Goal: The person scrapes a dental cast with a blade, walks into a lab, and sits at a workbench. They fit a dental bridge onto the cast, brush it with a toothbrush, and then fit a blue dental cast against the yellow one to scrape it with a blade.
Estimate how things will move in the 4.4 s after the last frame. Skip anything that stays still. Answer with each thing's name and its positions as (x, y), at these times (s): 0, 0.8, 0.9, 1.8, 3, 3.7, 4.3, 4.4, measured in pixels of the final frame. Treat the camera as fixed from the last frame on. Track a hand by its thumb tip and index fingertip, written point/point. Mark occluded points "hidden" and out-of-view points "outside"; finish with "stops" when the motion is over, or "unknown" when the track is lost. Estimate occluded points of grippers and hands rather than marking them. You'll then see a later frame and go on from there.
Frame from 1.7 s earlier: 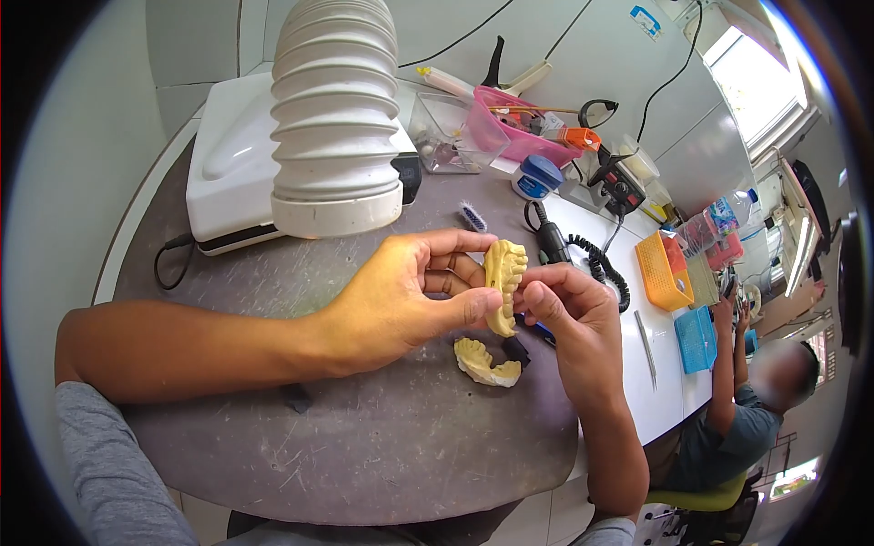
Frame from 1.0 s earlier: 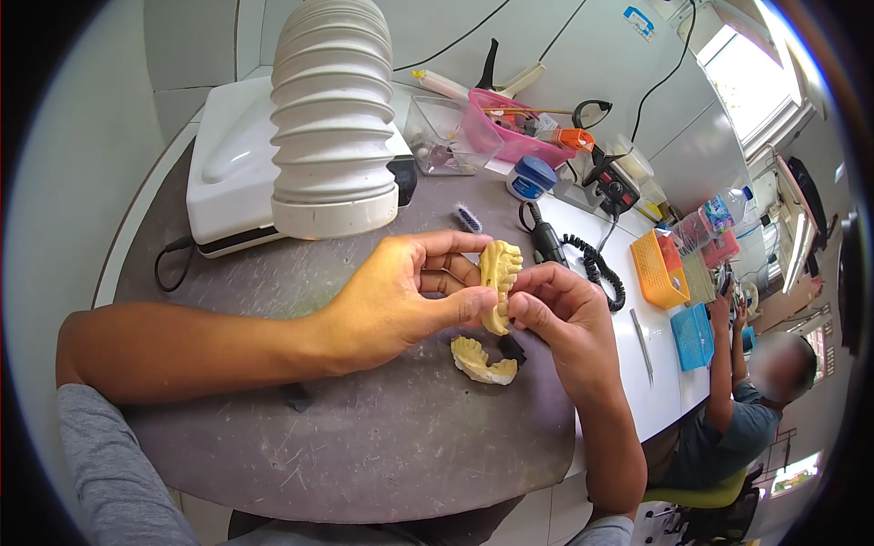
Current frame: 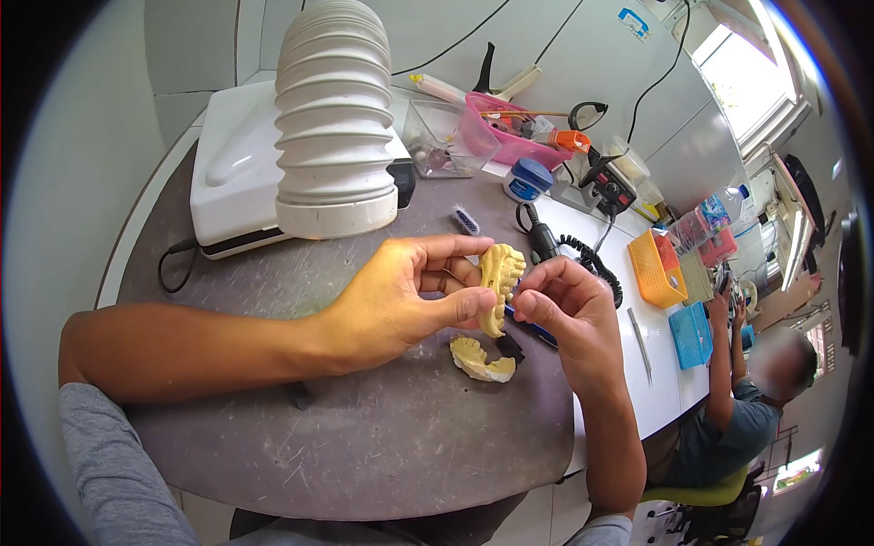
yellow dental cast: (498, 287) (496, 270) (502, 282) (505, 295) (507, 299) (500, 321) (506, 295) (513, 285)
left hand: (494, 300)/(498, 253) (488, 271)/(500, 249) (490, 280)/(504, 262) (485, 266)/(505, 292) (490, 280)/(498, 287) (484, 295)/(485, 295) (479, 257)/(493, 265) (488, 290)/(491, 266)
right hand: (521, 295)/(525, 287) (496, 325)/(543, 223) (483, 339)/(527, 228) (505, 314)/(520, 261) (510, 314)/(522, 260) (496, 327)/(520, 277) (510, 308)/(535, 263) (511, 303)/(534, 262)

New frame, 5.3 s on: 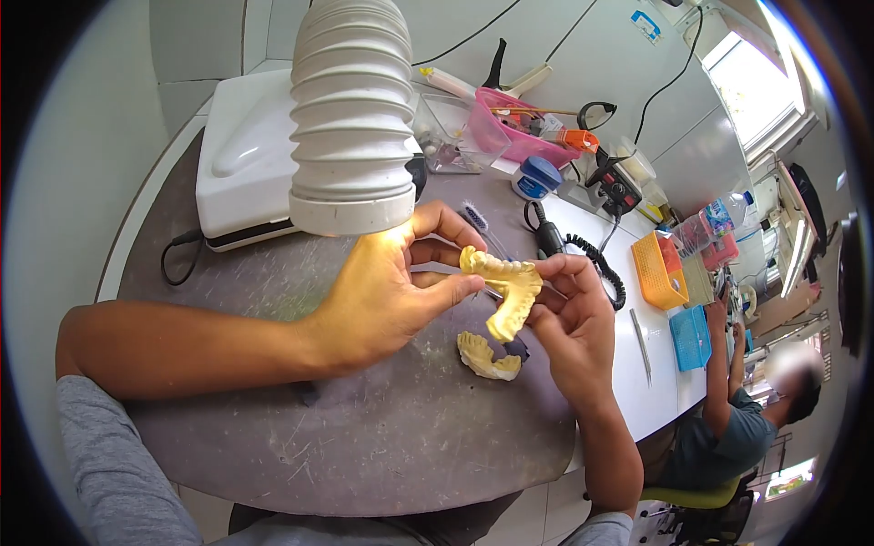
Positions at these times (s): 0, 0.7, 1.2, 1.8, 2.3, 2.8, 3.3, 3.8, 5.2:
yellow dental cast: (509, 287) (503, 281) (506, 289) (500, 285) (502, 288) (500, 291) (500, 292) (502, 286) (632, 307)
left hand: (483, 287)/(479, 252) (493, 280)/(505, 248) (502, 295)/(520, 248) (498, 290)/(514, 246) (493, 294)/(496, 252) (491, 299)/(493, 266) (492, 305)/(494, 274) (488, 291)/(488, 254) (488, 271)/(486, 234)
right hand: (526, 302)/(540, 266) (499, 333)/(518, 265) (492, 333)/(528, 272) (486, 336)/(523, 274) (489, 331)/(522, 260) (485, 334)/(518, 266) (482, 336)/(519, 270) (485, 326)/(525, 268) (657, 309)/(636, 295)

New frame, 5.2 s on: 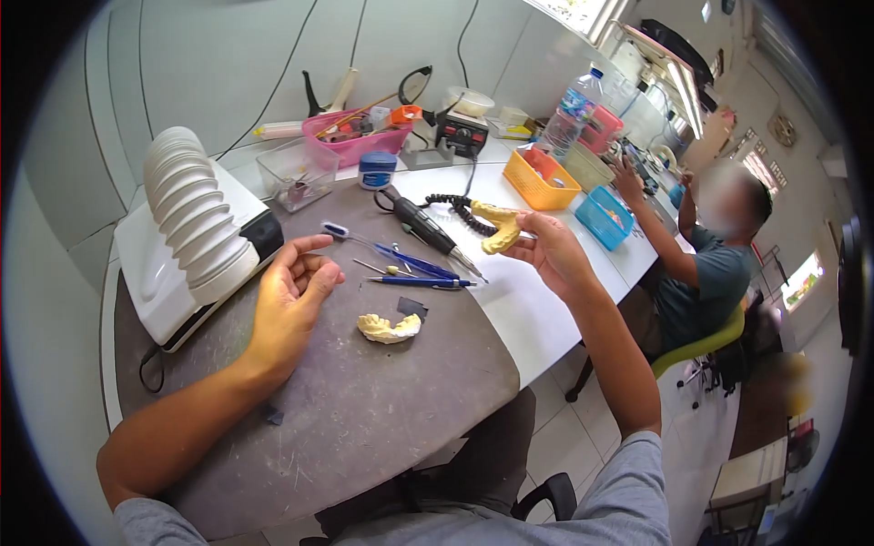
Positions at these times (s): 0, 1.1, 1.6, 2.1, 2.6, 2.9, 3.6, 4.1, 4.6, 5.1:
yellow dental cast: (498, 225) (534, 257) (534, 257) (534, 257) (534, 257) (534, 257) (543, 262) (533, 247) (459, 223) (431, 216)
blue dental cast: hidden (543, 175) (543, 175) (536, 164) (615, 172) (611, 236) (613, 268) (599, 261) (548, 215) (494, 187)
left hand: (337, 267)/(331, 241) (386, 393)/(380, 378) (378, 457)/(339, 428) (380, 465)/(336, 436) (347, 461)/(332, 442) (529, 329)/(524, 298) (545, 254)/(543, 251) (542, 236)/(536, 244) (462, 196)/(460, 210) (432, 226)/(419, 197)
right hand: (522, 214)/(501, 213) (618, 264)/(614, 270) (563, 163)/(557, 157) (543, 162)/(535, 154) (614, 164)/(608, 159) (612, 232)/(601, 222) (619, 257)/(600, 254) (616, 255)/(589, 238) (573, 197)/(531, 200) (494, 212)/(486, 166)

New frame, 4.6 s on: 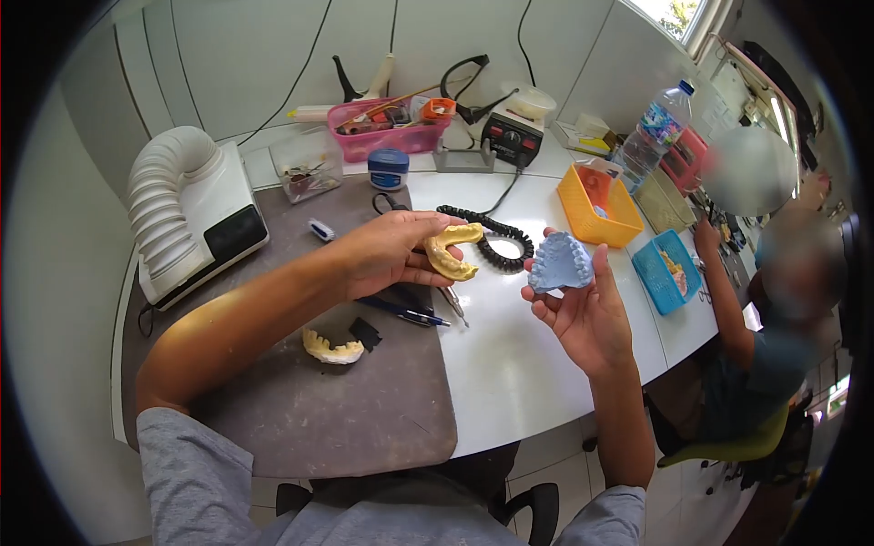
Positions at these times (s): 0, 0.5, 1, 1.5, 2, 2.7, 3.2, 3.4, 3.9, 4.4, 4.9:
yellow dental cast: (448, 250) (412, 237) (422, 264) (419, 263) (417, 260) (416, 259) (413, 256) (413, 257) (414, 260) (412, 258) (408, 255)
blue dental cast: (561, 263) (477, 218) (444, 251) (438, 252) stops
left hand: (450, 219)/(460, 233) (400, 251)/(411, 211) (411, 268)/(426, 235) (408, 260)/(424, 234) (406, 264)/(422, 235) (404, 261)/(419, 234) (402, 262)/(418, 228) (401, 261)/(417, 228) (403, 265)/(420, 231) (403, 268)/(419, 232) (405, 273)/(413, 230)
right hand: (606, 247)/(549, 237) (465, 251)/(489, 186) (437, 296)/(452, 218) (429, 295)/(448, 219) (426, 287)/(450, 219) (432, 286)/(449, 221) (433, 288)/(451, 223) (432, 290)/(448, 222) (432, 291)/(449, 220) (429, 294)/(445, 220) (431, 300)/(441, 216)

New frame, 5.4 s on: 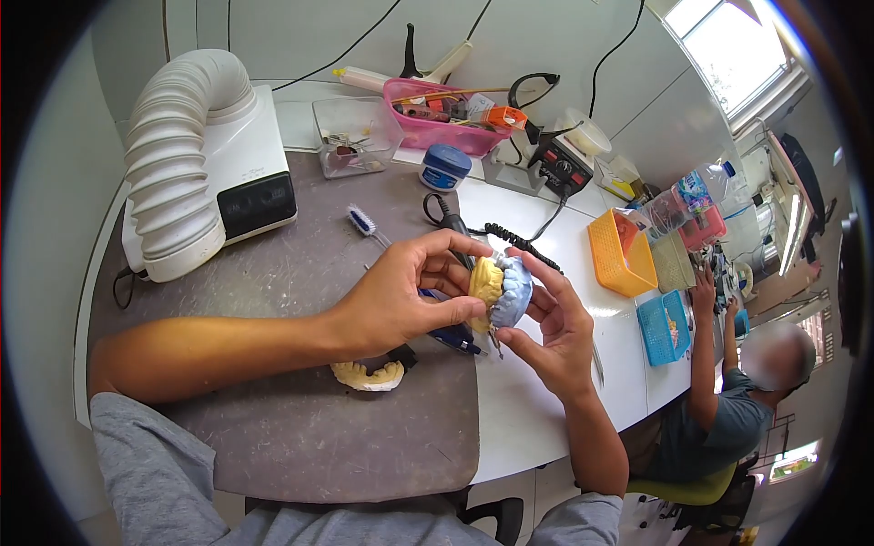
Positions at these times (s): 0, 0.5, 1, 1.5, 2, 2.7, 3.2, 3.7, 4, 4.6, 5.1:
yellow dental cast: (485, 287) (483, 282) (481, 284) (479, 288) (480, 290) (490, 296) (489, 297) (486, 301) (485, 301) (487, 300) (492, 309)
blue dental cast: (513, 291) (510, 287) (510, 289) (507, 294) (507, 296) (519, 290) (519, 290) (515, 295) (514, 294) (514, 296) (525, 309)
left hand: (485, 314)/(490, 259) (478, 312)/(481, 245) (479, 324)/(490, 248) (477, 329)/(488, 251) (475, 329)/(487, 252) (482, 300)/(490, 265) (486, 304)/(492, 268) (487, 307)/(492, 271) (483, 299)/(488, 271) (487, 305)/(491, 267) (500, 317)/(496, 277)
right hand: (495, 335)/(522, 254) (497, 337)/(523, 256) (502, 332)/(527, 258) (500, 338)/(523, 264) (499, 341)/(524, 262) (512, 328)/(529, 253) (518, 325)/(527, 256) (509, 333)/(524, 260) (506, 332)/(521, 260) (502, 340)/(524, 265) (511, 359)/(531, 270)

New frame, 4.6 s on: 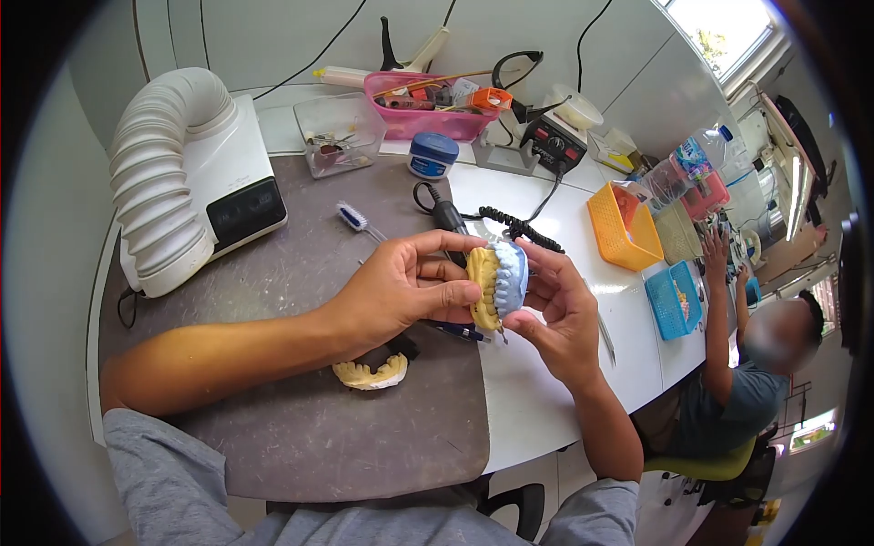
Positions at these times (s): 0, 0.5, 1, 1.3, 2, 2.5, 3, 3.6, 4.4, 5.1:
yellow dental cast: (482, 285) (486, 293) (483, 297) (483, 296) (486, 294) (495, 299) (494, 299) (485, 281) (472, 300) (470, 287)
blue dental cast: (509, 278) (521, 291) (521, 293) (522, 293) (528, 295) (529, 295) (525, 293) (517, 278) (504, 287) (491, 263)
left hand: (480, 290)/(484, 250) (493, 301)/(488, 261) (489, 296)/(480, 266) (488, 294)/(481, 265) (493, 310)/(494, 258) (495, 314)/(501, 249) (496, 316)/(498, 253) (486, 315)/(479, 243) (488, 324)/(463, 254) (469, 314)/(476, 238)
right hand: (500, 325)/(519, 246) (510, 343)/(526, 250) (514, 344)/(525, 253) (519, 337)/(523, 251) (510, 352)/(536, 253) (513, 360)/(539, 252) (512, 355)/(536, 251) (502, 335)/(527, 249) (472, 349)/(533, 271) (476, 308)/(507, 240)

